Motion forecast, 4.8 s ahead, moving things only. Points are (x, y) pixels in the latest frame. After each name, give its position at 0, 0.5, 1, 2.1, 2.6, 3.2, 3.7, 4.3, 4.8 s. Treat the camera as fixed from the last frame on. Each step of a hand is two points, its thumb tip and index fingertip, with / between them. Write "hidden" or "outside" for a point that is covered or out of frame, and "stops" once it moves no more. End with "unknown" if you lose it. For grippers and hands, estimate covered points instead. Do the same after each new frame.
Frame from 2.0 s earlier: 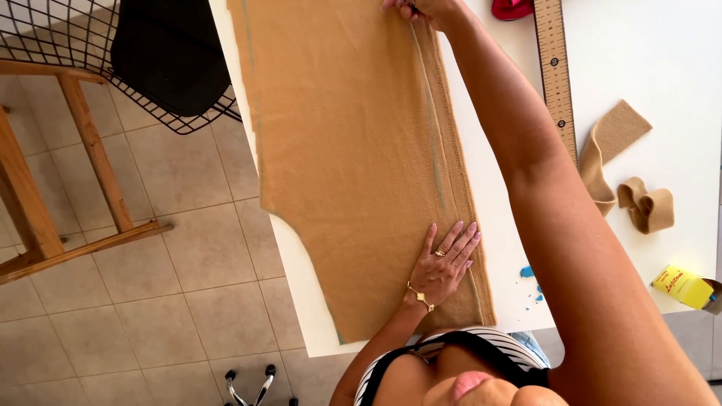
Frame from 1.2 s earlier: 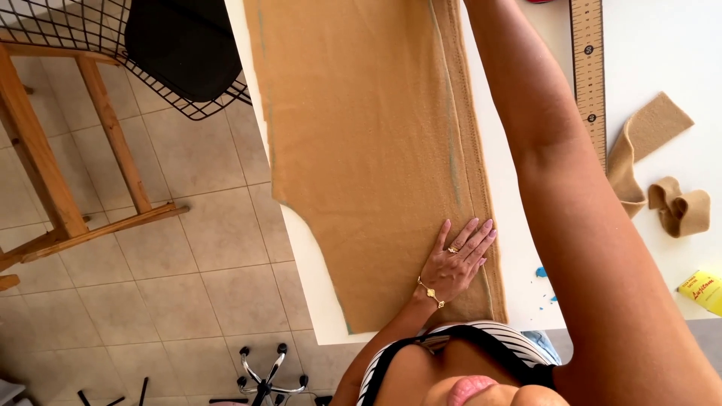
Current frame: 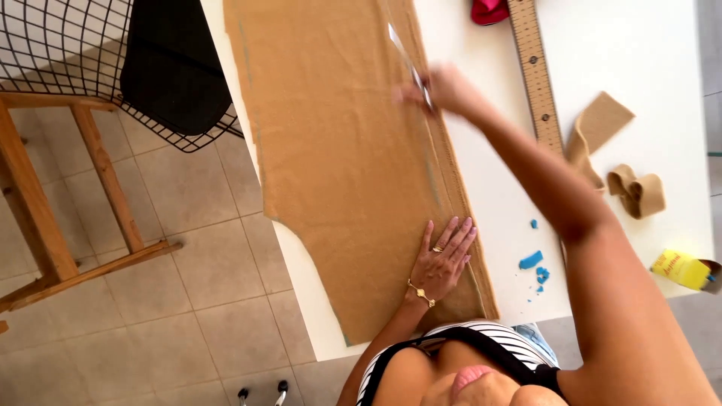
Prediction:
silver metal scissors: (412, 70) (518, 282) (487, 298) (330, 316) (443, 313) (400, 153) outside (389, 2) outside
left hand: (469, 256)/(477, 230) (356, 227)/(353, 204) (350, 307)/(327, 289) (262, 359)/(260, 341) (245, 290)/(252, 266) (256, 133)/(268, 124) (363, 5)/outside (416, 60)/(432, 52) (412, 108)/(425, 100)
right hand: (400, 99)/(414, 104) (493, 293)/(497, 277) (472, 314)/(485, 298) (327, 312)/(323, 302) (440, 301)/(457, 300) (376, 151)/(393, 148) outside (374, 17)/(386, 22) outside/(372, 1)

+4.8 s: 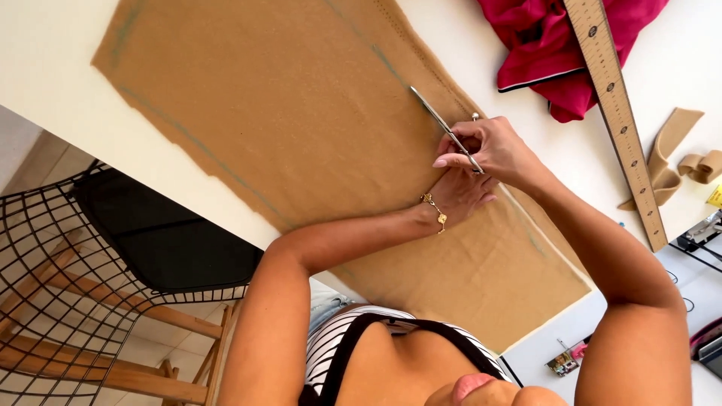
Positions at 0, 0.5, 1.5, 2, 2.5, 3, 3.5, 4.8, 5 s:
silver metal scissors: (446, 129) (446, 123) (434, 106) (428, 98) (419, 87) (413, 75) (402, 61) (367, 25) (368, 25)
left hand: (494, 196)/(494, 174) (495, 196)/(504, 172) (498, 196)/(513, 167) (499, 195)/(518, 165) (500, 196)/(518, 164) (500, 196)/(520, 163) (498, 195)/(519, 159) (501, 195)/(525, 157) (501, 194)/(525, 156)
right hand: (438, 165)/(443, 155) (436, 162)/(443, 152) (424, 151)/(432, 141) (419, 144)/(426, 134) (410, 134)/(418, 124) (402, 123)/(413, 113) (393, 113)/(404, 103) (354, 79)/(372, 78) (356, 79)/(376, 79)

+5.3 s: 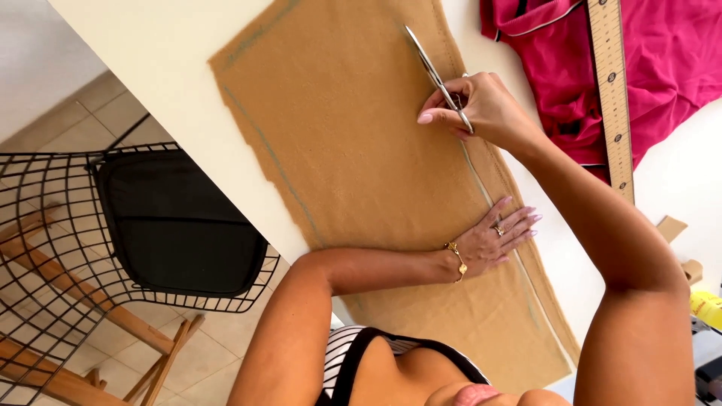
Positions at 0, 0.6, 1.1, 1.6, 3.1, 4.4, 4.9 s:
silver metal scissors: (439, 80) (434, 71) (428, 60) (421, 47) (400, 14) (537, 323) (547, 291)
long narrow strip of tan fabric: (490, 170) (490, 170) (490, 170) (490, 170) (490, 170) (490, 170) (534, 265)
left hand: (508, 259)/(537, 229) (509, 259)/(537, 229) (509, 258)/(537, 229) (508, 256)/(536, 228) (505, 257)/(533, 229) (481, 205)/(502, 179) (501, 192)/(522, 154)
right hand: (414, 119)/(428, 122) (409, 112)/(426, 114) (402, 98)/(421, 103) (394, 84)/(413, 93) (364, 44)/(392, 59) (518, 304)/(543, 309) (530, 284)/(557, 303)

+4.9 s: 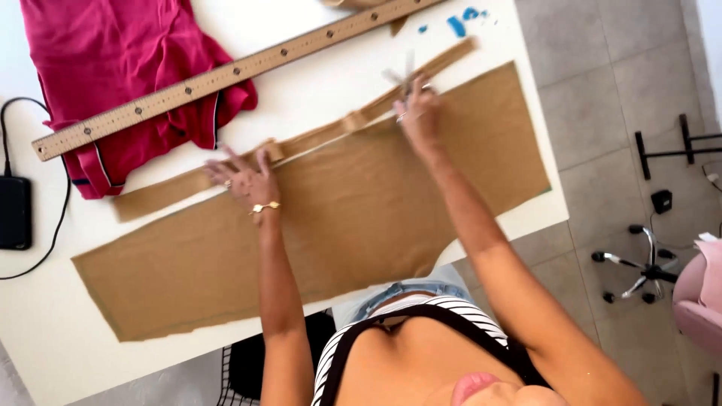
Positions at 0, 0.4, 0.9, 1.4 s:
silver metal scissors: (406, 86) (394, 85) (509, 164) (521, 182)
long narrow strip of tan fabric: (318, 136) (359, 107) outside hidden
left hand: (266, 150)/(223, 143) (352, 89)/(350, 71) (328, 32)/outside (337, 324)/(341, 311)
right hand: (397, 101)/(420, 76) (379, 97)/(377, 92) (487, 169)/(488, 165) (498, 182)/(499, 179)

